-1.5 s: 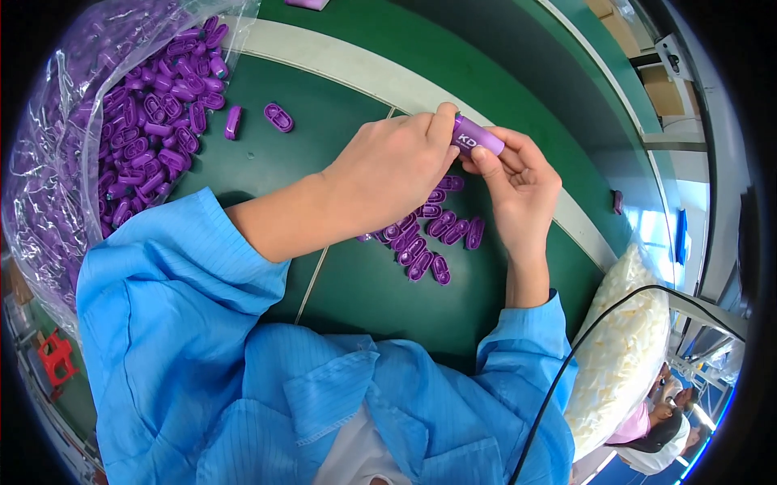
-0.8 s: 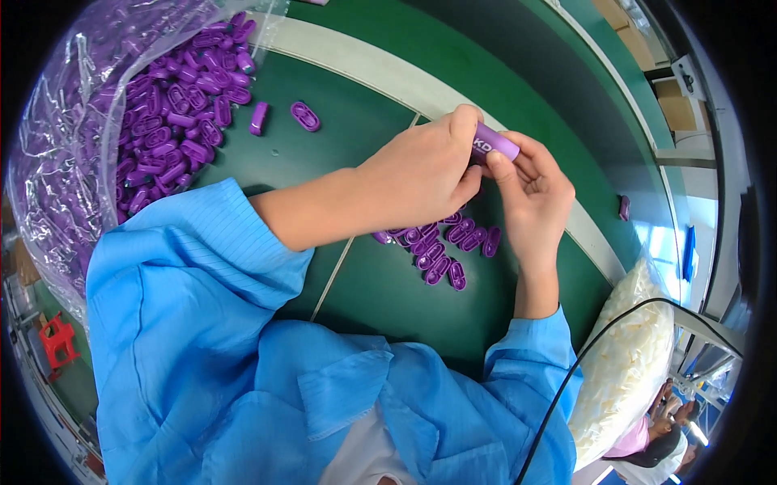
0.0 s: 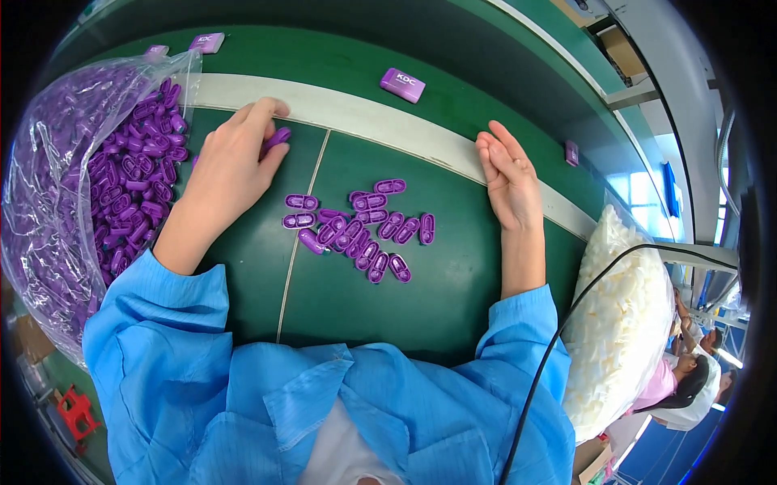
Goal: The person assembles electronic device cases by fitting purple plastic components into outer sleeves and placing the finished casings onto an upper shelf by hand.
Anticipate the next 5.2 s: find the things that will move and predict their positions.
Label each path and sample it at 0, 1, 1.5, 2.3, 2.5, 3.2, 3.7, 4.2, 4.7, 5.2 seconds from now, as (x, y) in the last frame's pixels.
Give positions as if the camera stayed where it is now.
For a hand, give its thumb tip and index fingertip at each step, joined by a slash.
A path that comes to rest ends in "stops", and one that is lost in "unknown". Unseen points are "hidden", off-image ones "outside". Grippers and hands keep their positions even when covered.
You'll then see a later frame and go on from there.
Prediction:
purple KDC sleeve: (571, 153) (571, 153) (552, 136) (409, 141) (412, 146) (410, 147) (414, 154) (406, 153) (414, 104) (378, 86)
purple KDC sleeve: hidden hidden hidden (572, 184) (572, 184) (572, 184) (572, 184) (572, 184) (572, 184) (567, 167)
purple oval plastic cap: (278, 137) (385, 131) (380, 126) (384, 124) (386, 133) (387, 138) hidden hidden hidden hidden
left hand: (284, 142)/(288, 122) (383, 146)/(397, 121) (381, 139)/(388, 120) (379, 140)/(388, 119) (383, 147)/(390, 126) (381, 161)/(385, 119) (374, 170)/(384, 130) (410, 176)/(387, 135) (391, 118)/(373, 72) (383, 194)/(393, 172)
right hand: (498, 139)/(489, 123) (454, 206)/(469, 167) (552, 122)/(565, 122) (427, 135)/(409, 127) (418, 148)/(409, 131) (411, 159)/(410, 135) (414, 161)/(411, 139) (401, 164)/(400, 140) (424, 106)/(425, 97) (540, 131)/(546, 137)

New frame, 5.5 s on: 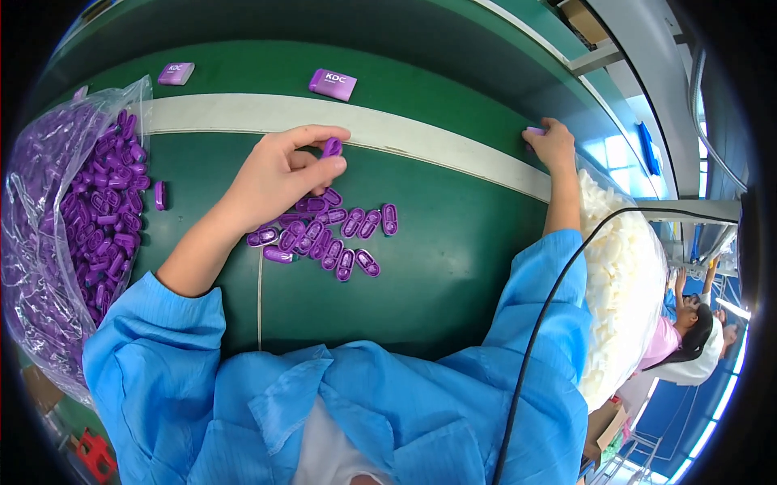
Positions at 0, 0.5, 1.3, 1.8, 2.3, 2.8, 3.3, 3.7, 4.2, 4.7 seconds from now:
purple KDC sleeve: (534, 133) (328, 144) (308, 147) (355, 104) (353, 82) stops
purple oval plastic cap: hidden hidden hidden hidden hidden hidden (304, 149) (286, 118) (307, 93) (338, 105)
left hand: (335, 172)/(345, 143) (331, 151)/(339, 126) (340, 179)/(328, 116) (337, 146)/(316, 85) (261, 182)/(270, 165) (254, 201)/(247, 155) (289, 153)/(293, 126) (285, 130)/(289, 108) (311, 103)/(314, 82) (343, 117)/(347, 96)
right hand: (525, 123)/(544, 117) (370, 144)/(360, 132) (357, 158)/(356, 133) (380, 106)/(388, 96) (400, 142)/(398, 140) (382, 159)/(383, 157) (385, 145)/(384, 135) (398, 151)/(400, 149) (402, 140)/(401, 150) (405, 154)/(406, 151)

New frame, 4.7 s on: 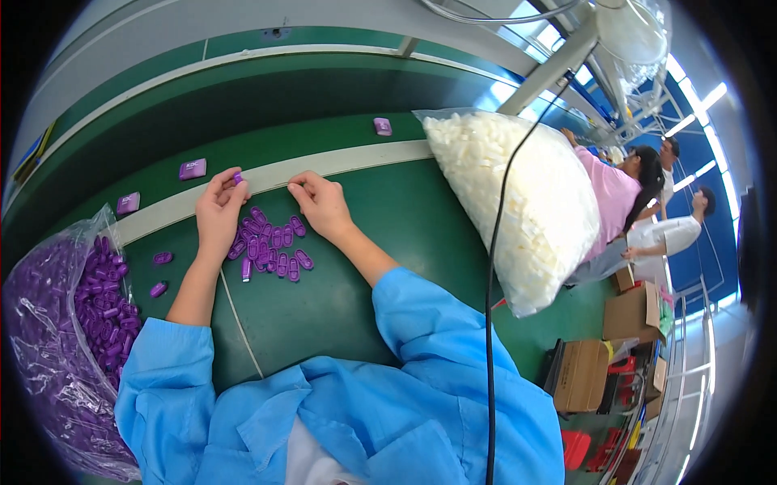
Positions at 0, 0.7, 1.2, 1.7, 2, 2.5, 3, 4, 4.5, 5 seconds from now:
purple KDC sleeve: (382, 126) (363, 122) (270, 177) (265, 179) (264, 180) (259, 187) (246, 170) (185, 172) stops
purple oval plastic cap: (237, 178) (250, 183) (255, 183) (252, 184) (254, 184) hidden hidden hidden hidden hidden
purple oval plastic cap: (163, 257) (163, 257) (163, 257) (163, 257) (163, 257) (163, 257) (163, 257) (163, 257) (165, 248) (223, 183)
left hand: (243, 184)/(240, 170) (252, 192)/(252, 178) (255, 191)/(257, 177) (256, 193)/(252, 174) (251, 191)/(249, 175) (253, 207)/(244, 182) (239, 176)/(234, 164) (113, 453)/(94, 434) (164, 257)/(159, 241) (221, 188)/(225, 176)
right hand: (294, 188)/(295, 187) (350, 127)/(359, 126) (275, 179)/(267, 178) (272, 189)/(265, 175) (272, 190)/(265, 176) (268, 197)/(264, 184) (256, 172)/(255, 165) (283, 168)/(281, 173) (272, 182)/(271, 183) (334, 135)/(334, 136)

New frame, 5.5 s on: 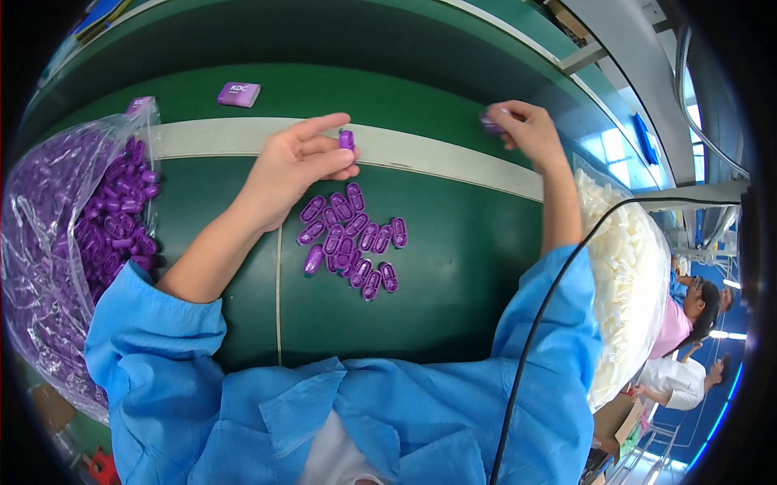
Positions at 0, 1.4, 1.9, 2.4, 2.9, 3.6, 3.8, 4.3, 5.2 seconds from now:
purple KDC sleeve: (493, 121) (362, 154) (311, 98) stops
purple oval plastic cap: hidden hidden hidden (382, 194) (318, 155) (336, 130) (345, 140) (315, 121) (334, 129)
left hand: (347, 152)/(354, 127) (351, 176)/(345, 128) (361, 209)/(344, 197) (372, 201)/(376, 182) (324, 170)/(330, 153) (336, 139)/(346, 108) (345, 152)/(355, 129) (315, 127)/(325, 109) (334, 138)/(342, 124)
right hand: (495, 117)/(495, 114) (371, 154)/(372, 138) (396, 122)/(403, 106) (399, 168)/(395, 160) (395, 166)/(394, 153) (424, 147)/(413, 133) (409, 156)/(401, 151) (393, 148)/(392, 147) (401, 173)/(401, 168)

